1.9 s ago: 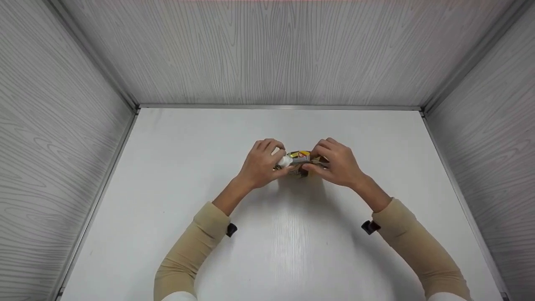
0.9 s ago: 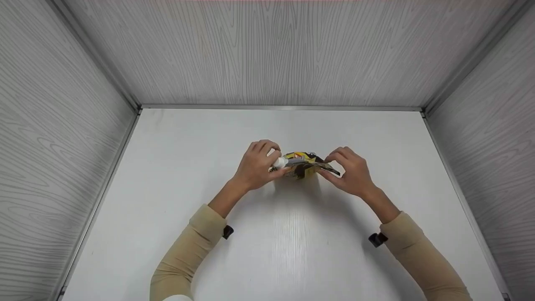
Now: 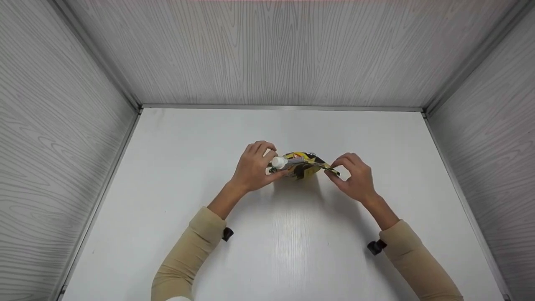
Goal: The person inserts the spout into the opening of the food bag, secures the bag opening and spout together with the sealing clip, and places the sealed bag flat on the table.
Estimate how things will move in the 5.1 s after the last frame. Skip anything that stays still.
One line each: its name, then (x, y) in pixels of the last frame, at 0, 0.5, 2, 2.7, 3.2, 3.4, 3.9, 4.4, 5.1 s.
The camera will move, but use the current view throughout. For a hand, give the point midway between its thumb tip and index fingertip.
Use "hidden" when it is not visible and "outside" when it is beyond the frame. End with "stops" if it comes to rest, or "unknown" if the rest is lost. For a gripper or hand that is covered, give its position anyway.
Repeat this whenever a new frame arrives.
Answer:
yellow and black snack bag: (300, 167) (300, 167) (300, 167) (299, 170) (298, 175) stops
left hand: (279, 160) (275, 162) (271, 160) (269, 162) stops

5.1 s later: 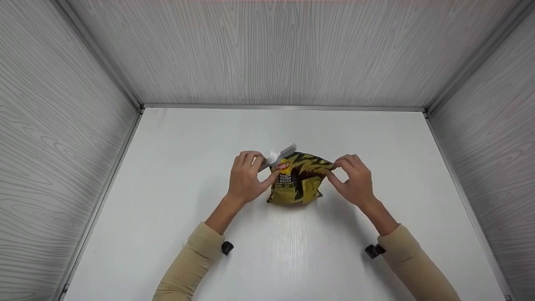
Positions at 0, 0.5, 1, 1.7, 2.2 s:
grey sealing clip with white spout: (275, 159) (273, 153) (273, 149) (274, 145) (273, 143)
left hand: (268, 164) (267, 158) (267, 154) (268, 150) (267, 147)

